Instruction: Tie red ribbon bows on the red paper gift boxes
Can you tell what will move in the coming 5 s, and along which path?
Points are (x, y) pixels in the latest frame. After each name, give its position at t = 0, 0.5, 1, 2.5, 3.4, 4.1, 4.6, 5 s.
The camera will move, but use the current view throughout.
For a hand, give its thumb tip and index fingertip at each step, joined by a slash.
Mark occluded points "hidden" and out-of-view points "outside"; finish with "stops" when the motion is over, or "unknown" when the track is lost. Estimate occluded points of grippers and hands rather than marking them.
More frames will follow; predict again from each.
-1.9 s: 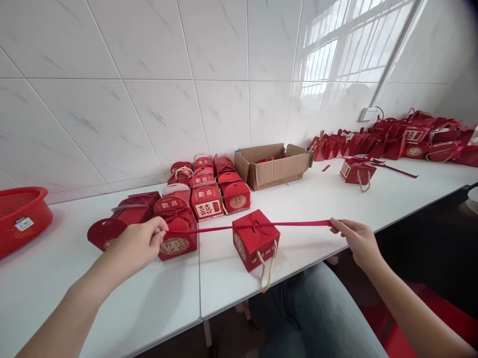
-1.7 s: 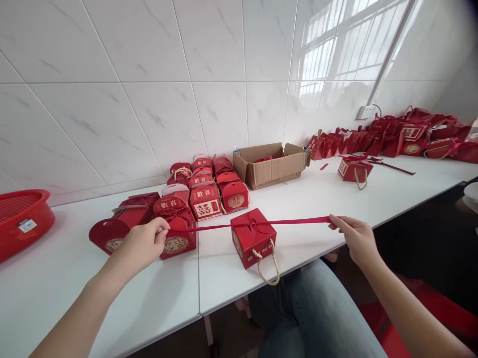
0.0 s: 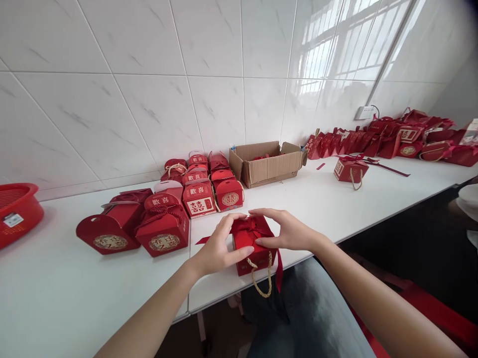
red gift box with gold rope handle: (253, 246) (254, 245) (254, 246) (260, 252) (259, 255) (253, 253) (252, 253) (249, 252)
red satin ribbon: (252, 229) (253, 228) (253, 231) (259, 213) (249, 221) (253, 217) (251, 220) (252, 221)
left hand: (251, 248)/(249, 219) (230, 216)/(224, 234) (240, 227)/(225, 239) (264, 215)/(258, 211) (245, 219)/(237, 236) (247, 222)/(243, 223) stops
right hand: (258, 244)/(248, 214) (271, 246)/(267, 219) (271, 225)/(283, 240) (266, 219)/(261, 214) (256, 227)/(250, 228) (252, 225)/(258, 220) (251, 227)/(250, 228) (252, 226)/(253, 232)

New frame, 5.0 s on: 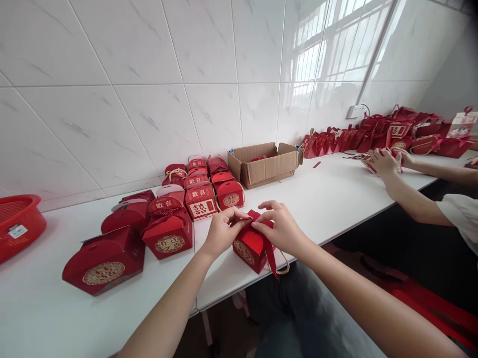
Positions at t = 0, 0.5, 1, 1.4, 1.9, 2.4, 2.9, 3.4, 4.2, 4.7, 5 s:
red satin ribbon: (253, 218) (251, 219) (248, 225) (245, 226) stops
left hand: (249, 219)/(248, 220) (250, 224)/(248, 224) (247, 224)/(248, 222) (246, 226)/(246, 225) (240, 226)/(243, 226) (238, 226)/(239, 228) (245, 226)/(242, 233) (242, 223)/(240, 229) (241, 226)/(244, 228) (244, 227)/(243, 227) (242, 228)/(240, 232)
right hand: (254, 222)/(254, 228) (249, 217)/(252, 231) (259, 232)/(258, 222) (257, 228)/(247, 213) (266, 233)/(241, 228) (265, 231)/(244, 223) (254, 225)/(258, 228) (251, 217)/(255, 223) stops

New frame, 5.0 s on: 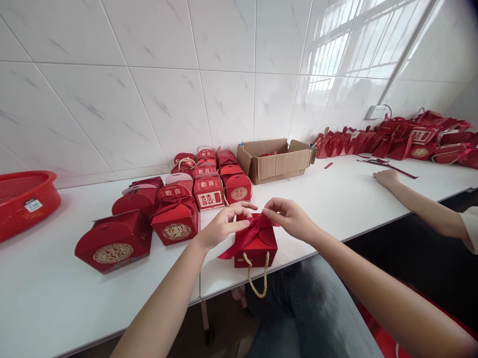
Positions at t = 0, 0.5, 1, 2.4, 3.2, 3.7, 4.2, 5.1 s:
red satin ribbon: (256, 223) (258, 223) (257, 225) (263, 225) (263, 226) (264, 228) (265, 226) (258, 232)
left hand: (252, 223)/(250, 226) (254, 217)/(249, 229) (249, 209)/(248, 227) (260, 225)/(233, 222) (261, 225)/(233, 222) (261, 231)/(235, 225) (261, 228)/(236, 225) (263, 231)/(240, 230)
right hand: (263, 210)/(266, 216) (264, 210)/(266, 216) (263, 210)/(267, 218) (267, 215)/(271, 221) (273, 216)/(276, 223) (278, 215)/(283, 222) (276, 235)/(287, 253) (265, 263)/(276, 280)

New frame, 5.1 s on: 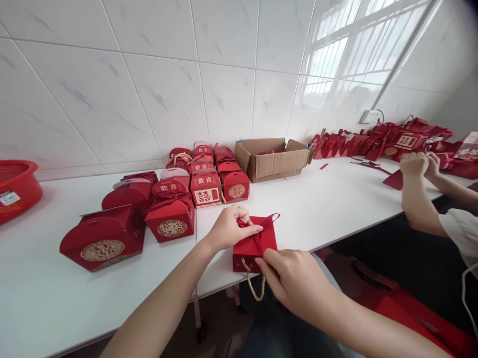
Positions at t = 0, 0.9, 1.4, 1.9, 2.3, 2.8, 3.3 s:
left hand: (261, 229)/(239, 228) (248, 220)/(243, 228) (253, 221)/(250, 229) (262, 232)/(238, 227) (260, 228)/(242, 229) (262, 228)/(247, 229) (260, 227)/(246, 227)
right hand: (264, 260)/(274, 277) (231, 253)/(232, 257) (236, 256)/(229, 252) (259, 260)/(250, 272) (255, 275)/(249, 274) (278, 240)/(292, 259) (276, 252)/(291, 272)

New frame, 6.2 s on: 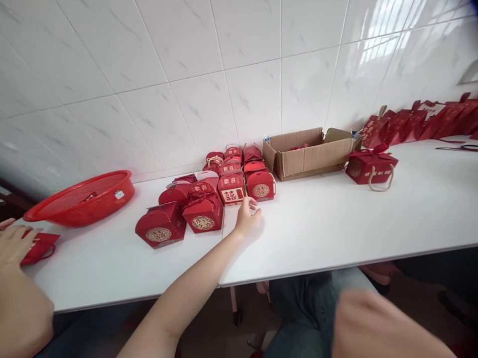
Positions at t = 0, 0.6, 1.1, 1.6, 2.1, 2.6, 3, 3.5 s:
red gift box with gold emblem: (161, 226) (161, 226) (160, 223) (153, 258) (249, 219) (269, 222) (274, 216) (275, 207)
left hand: (256, 209)/(253, 205) (182, 210)/(172, 199) (161, 220)/(147, 218) (172, 268)/(114, 252) (253, 232)/(216, 214) (258, 240)/(254, 225) (261, 243)/(257, 230) (266, 231)/(262, 214)
right hand: (277, 320)/(298, 336) (279, 226)/(283, 240) (279, 227)/(292, 239) (283, 228)/(297, 239) (286, 241)/(298, 258) (292, 240)/(286, 222) (296, 231)/(303, 216) (291, 234)/(290, 221)

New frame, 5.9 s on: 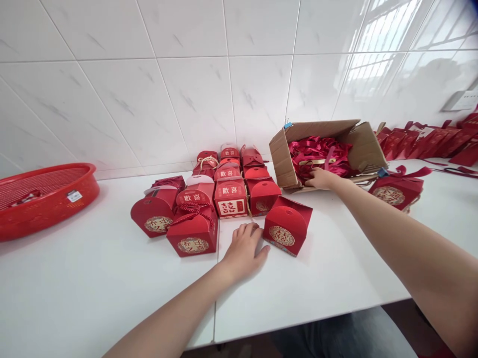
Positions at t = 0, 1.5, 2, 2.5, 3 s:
red gift box with gold emblem: (287, 226) (287, 226) (287, 226) (282, 219) (260, 229)
red satin ribbon: hidden hidden hidden (394, 138) (321, 211)
left hand: (268, 247)/(267, 237) (267, 245)/(267, 233) (267, 214)/(264, 200) (293, 230)/(284, 198) (257, 235)/(246, 200)

